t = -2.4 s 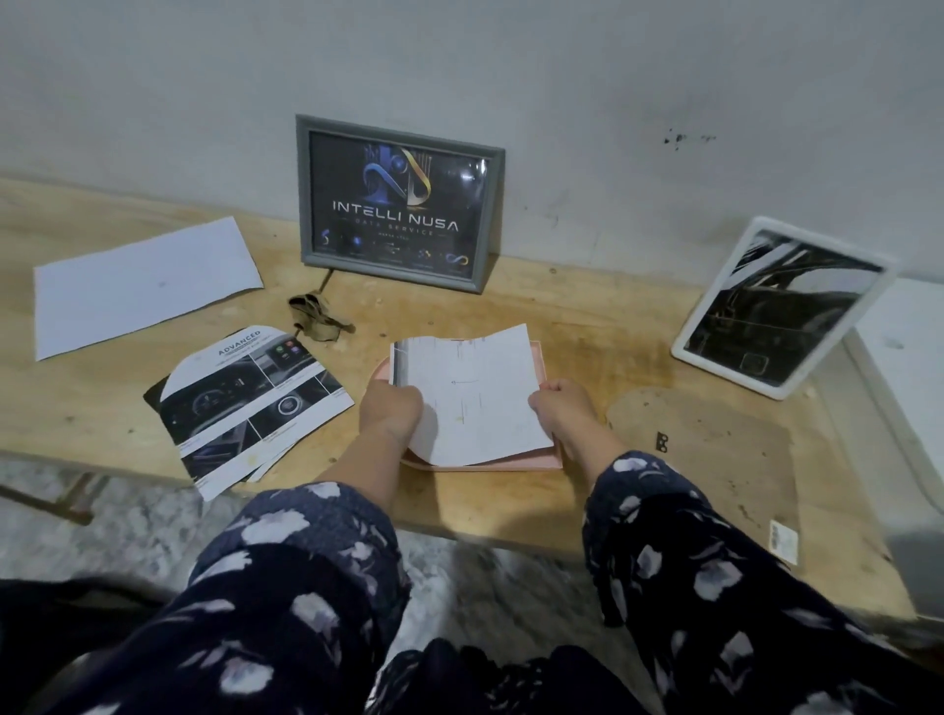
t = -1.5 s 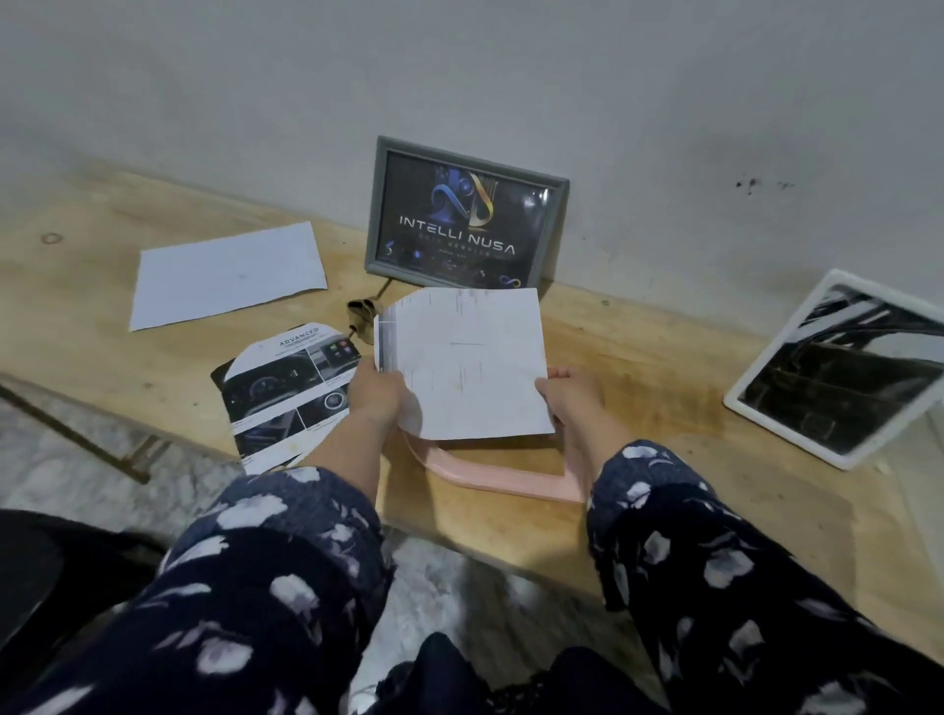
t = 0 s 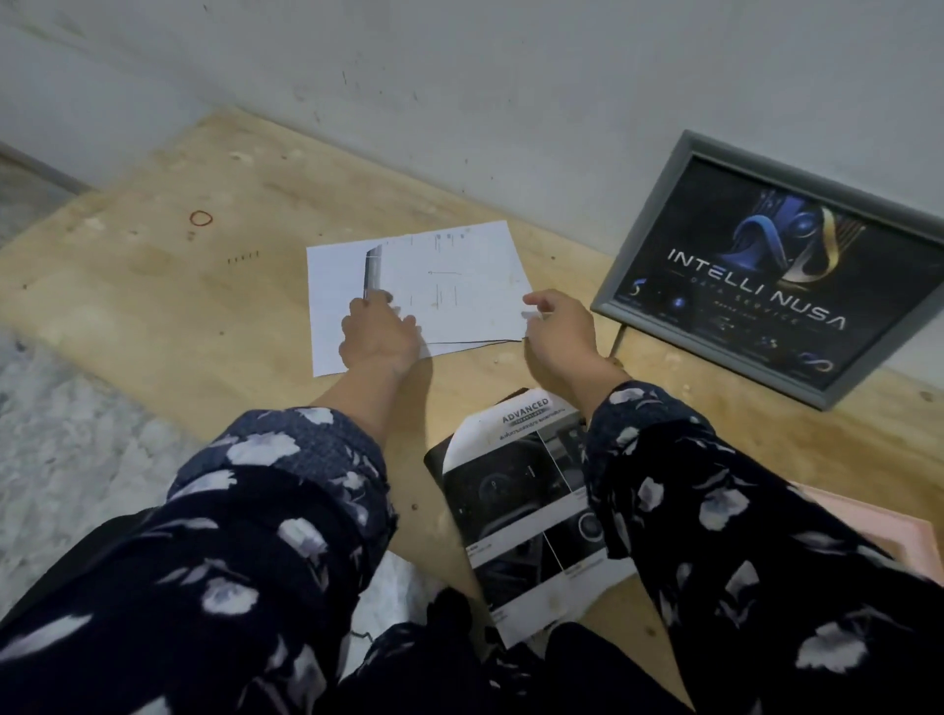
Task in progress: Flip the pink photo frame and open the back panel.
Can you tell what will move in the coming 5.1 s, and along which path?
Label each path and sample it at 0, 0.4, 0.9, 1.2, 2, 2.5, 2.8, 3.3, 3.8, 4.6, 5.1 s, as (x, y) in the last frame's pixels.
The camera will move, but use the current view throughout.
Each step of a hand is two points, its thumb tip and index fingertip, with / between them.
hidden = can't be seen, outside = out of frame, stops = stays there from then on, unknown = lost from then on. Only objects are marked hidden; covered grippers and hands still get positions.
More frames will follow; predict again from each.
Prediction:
car brochure cutout with ADVANCED text: (531, 509) (544, 513) (542, 517) (541, 519) (744, 460) (849, 581) (827, 601) (845, 600) (869, 604) (853, 588) (853, 588)
left hand: (405, 313)/(386, 297) (528, 423)/(497, 387) (529, 472)/(483, 416) (527, 472)/(483, 414) (655, 381)/(669, 380) (761, 516)/(757, 492) (777, 570)/(737, 516) (795, 565)/(753, 509) (902, 595)/(869, 538) outside outside
right hand: (544, 316)/(528, 294) (598, 437)/(572, 410) (602, 526)/(644, 484) (614, 526)/(626, 518) (822, 494)/(864, 474) (926, 594)/(941, 553) (903, 630)/(920, 579) outside outside outside outside

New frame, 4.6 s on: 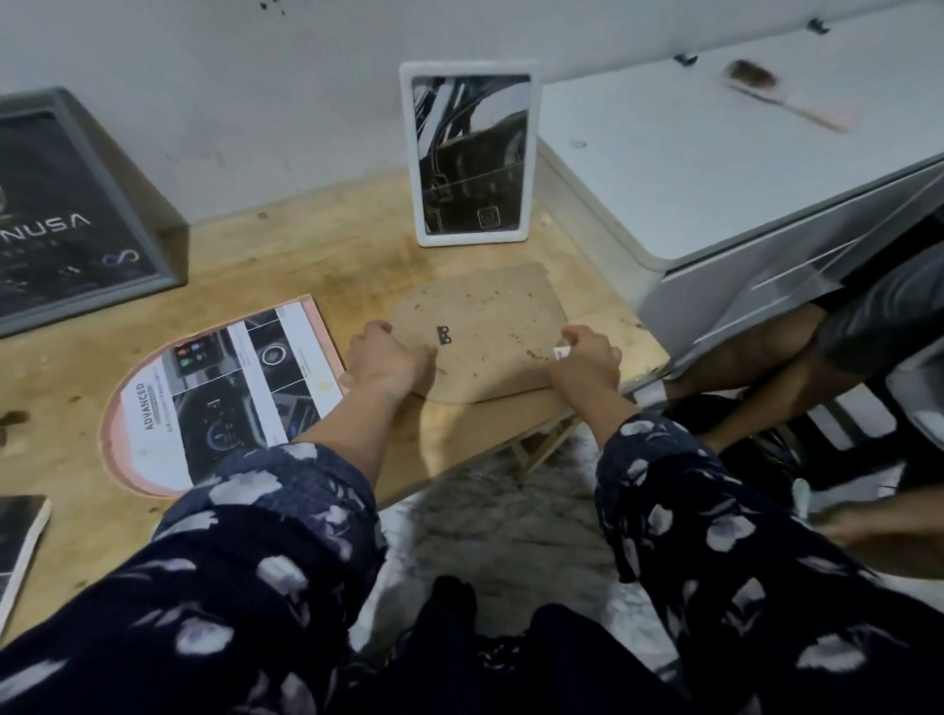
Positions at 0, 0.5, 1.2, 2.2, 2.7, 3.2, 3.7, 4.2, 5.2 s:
pink arched photo frame: (224, 398) (224, 398) (224, 398) (224, 398) (224, 398) (224, 398) (224, 398) (224, 398) (177, 278)
brown arched back panel: (479, 333) (445, 322) (245, 376) (263, 387) (272, 391) (278, 398) (286, 401) (285, 399) (247, 278)
left hand: (437, 341)/(386, 325) (373, 340)/(333, 299) (171, 438)/(63, 417) (193, 445)/(127, 426) (200, 448)/(122, 411) (201, 455)/(155, 383) (203, 457)/(157, 377) (200, 424)/(147, 382) (2, 283)/(35, 305)
right hand: (562, 357)/(566, 327) (526, 347)/(536, 315) (349, 377)/(332, 347) (355, 389)/(345, 372) (346, 384)/(314, 327) (331, 396)/(306, 335) (323, 399)/(274, 318) (306, 366)/(296, 313) (341, 218)/(299, 244)

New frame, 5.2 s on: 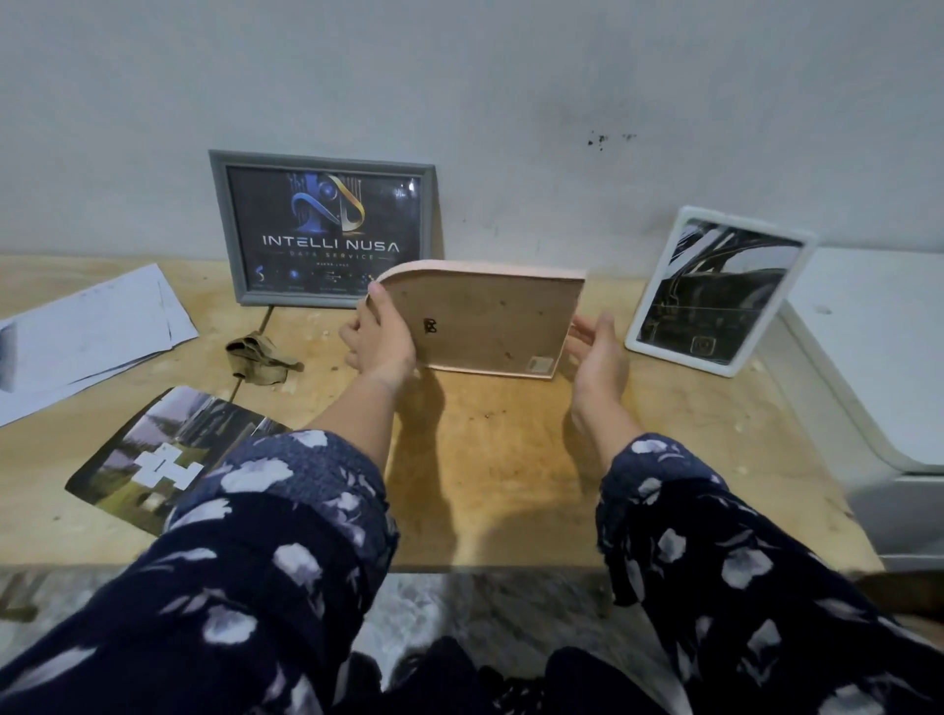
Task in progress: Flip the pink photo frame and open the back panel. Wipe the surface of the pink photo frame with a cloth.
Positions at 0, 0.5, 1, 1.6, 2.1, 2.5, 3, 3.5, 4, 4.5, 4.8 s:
pink arched photo frame: (475, 317) (457, 368) (424, 394) (420, 399) (414, 393) stops
car brochure cutout with ADVANCED text: hidden (457, 360) (424, 388) (419, 393) (409, 404) stops
small tan cloth: (260, 360) (260, 360) (260, 360) (260, 360) (260, 360) (260, 360) (281, 352) (370, 344) (391, 366) (412, 381) (410, 373)
left hand: (370, 282)/(362, 298) (343, 314)/(410, 338) (350, 397)/(352, 383) (352, 376)/(346, 388) (310, 402)/(308, 390) (275, 416)/(281, 395) (245, 370)/(251, 366) (314, 320)/(316, 325) (346, 311)/(354, 320) (394, 342)/(383, 334) (375, 348)/(377, 347)
right hand: (608, 312)/(563, 320) (600, 355)/(549, 383) (533, 381)/(517, 406) (511, 413)/(506, 414) (455, 389)/(449, 376) (293, 364)/(271, 370) (274, 327)/(264, 318) (372, 300)/(369, 291) (402, 355)/(423, 318) (425, 352)/(396, 332) (403, 360)/(408, 342)

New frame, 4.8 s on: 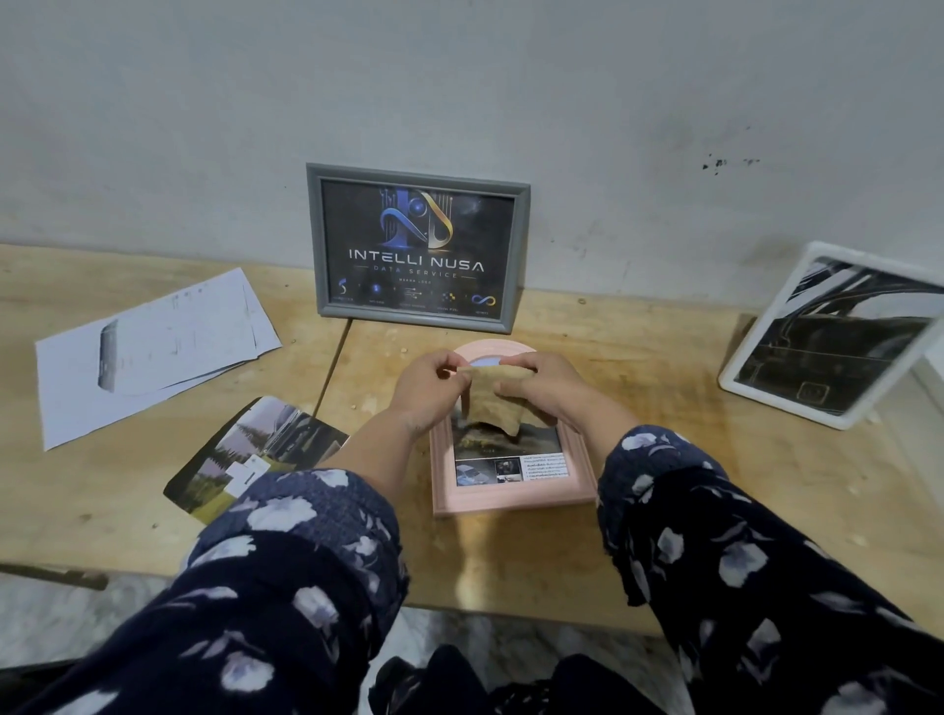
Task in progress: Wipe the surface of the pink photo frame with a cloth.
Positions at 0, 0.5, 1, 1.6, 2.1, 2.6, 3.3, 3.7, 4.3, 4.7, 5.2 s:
car brochure cutout with ADVANCED text: (507, 445) (507, 445) (507, 445) (507, 445) (503, 419) (509, 414) (512, 426) (507, 433) (495, 448) (478, 440) (493, 418)
small tan cloth: (496, 398) (508, 358) (462, 369) (453, 495) (510, 363) (524, 353) (576, 461) (589, 472) (475, 502) (507, 405) (478, 379)
left hand: (467, 373)/(468, 372) (478, 459)/(432, 400) (468, 503)/(428, 427) (470, 506)/(427, 423) (494, 495)/(431, 421) (499, 491)/(436, 420) (499, 496)/(434, 423) (477, 464)/(435, 419) (440, 440)/(436, 424) (494, 490)/(434, 423) (498, 496)/(450, 427)
right hand: (497, 389)/(499, 368) (517, 355)/(511, 334) (480, 369)/(456, 351) (474, 522)/(446, 498) (527, 370)/(496, 360) (537, 356)/(512, 339) (590, 477)/(568, 438) (595, 488)/(586, 451) (492, 523)/(466, 480) (518, 422)/(493, 393) (497, 379)/(470, 355)

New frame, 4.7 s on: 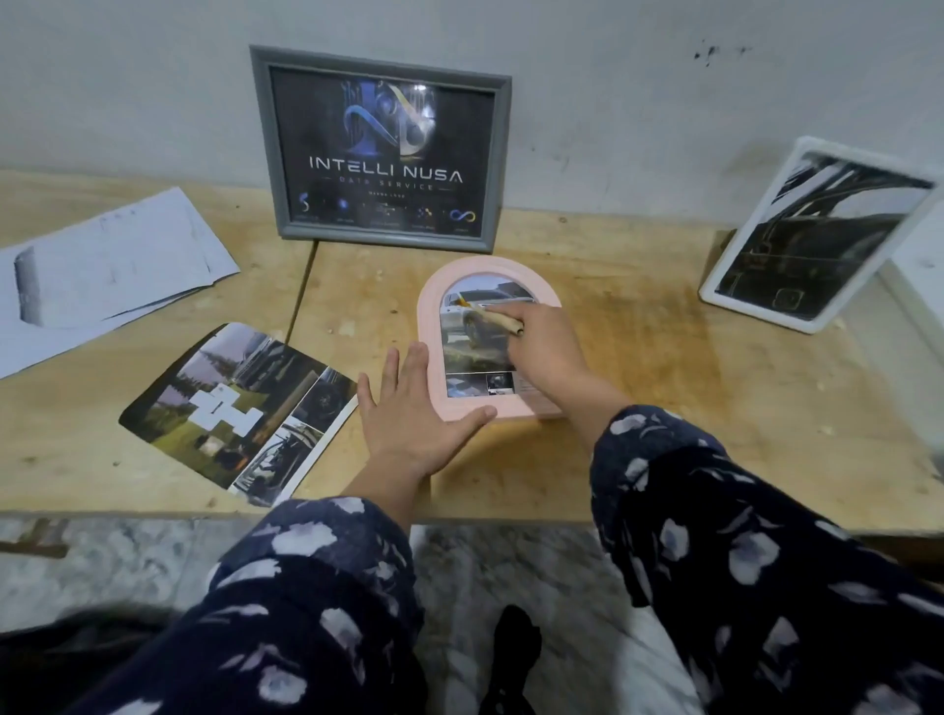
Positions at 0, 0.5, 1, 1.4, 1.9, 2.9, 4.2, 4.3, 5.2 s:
car brochure cutout with ADVANCED text: (484, 336) (503, 317) stops
small tan cloth: (499, 320) (463, 297) (461, 332) (465, 361) (480, 381) (478, 324) (506, 309) (508, 320) (552, 297)
left hand: (494, 401)/(423, 341) (496, 407)/(440, 345) (504, 406)/(444, 341) (508, 404)/(443, 342) (506, 404)/(444, 343) (502, 408)/(464, 369) (504, 404)/(466, 373) (504, 404)/(466, 371) (487, 371)/(459, 352)
right hand: (515, 332)/(486, 304) (486, 296)/(456, 273) (486, 327)/(453, 313) (479, 352)/(456, 346) (490, 401)/(465, 383) (499, 330)/(477, 321) (521, 305)/(503, 298) (520, 320)/(506, 319) (557, 308)/(534, 306)

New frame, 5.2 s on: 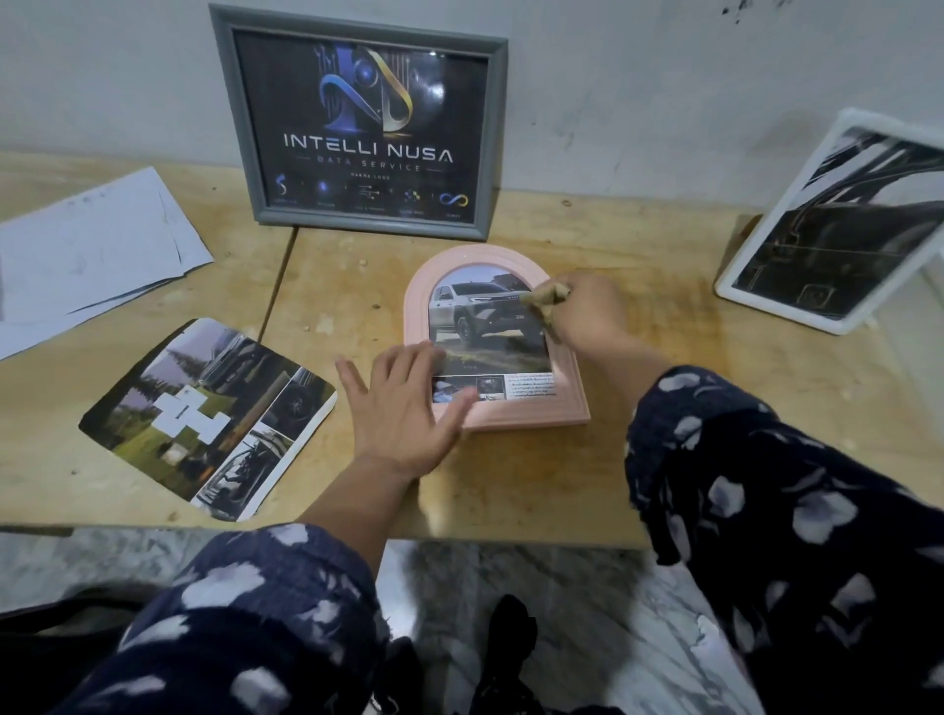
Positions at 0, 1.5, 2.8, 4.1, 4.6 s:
pink arched photo frame: (491, 338) (491, 338) (491, 343) (63, 334) (22, 318)
car brochure cutout with ADVANCED text: (490, 333) (490, 333) (489, 329) (26, 328) outside
small tan cloth: (546, 296) (525, 327) (506, 365) (275, 298) (234, 289)
left hand: (469, 381)/(442, 356) (465, 318)/(468, 281) (470, 318)/(469, 281) outside outside
right hand: (552, 307)/(525, 307) (530, 337)/(524, 332) (524, 374)/(499, 358) (279, 294)/(298, 276) (249, 269)/(254, 235)

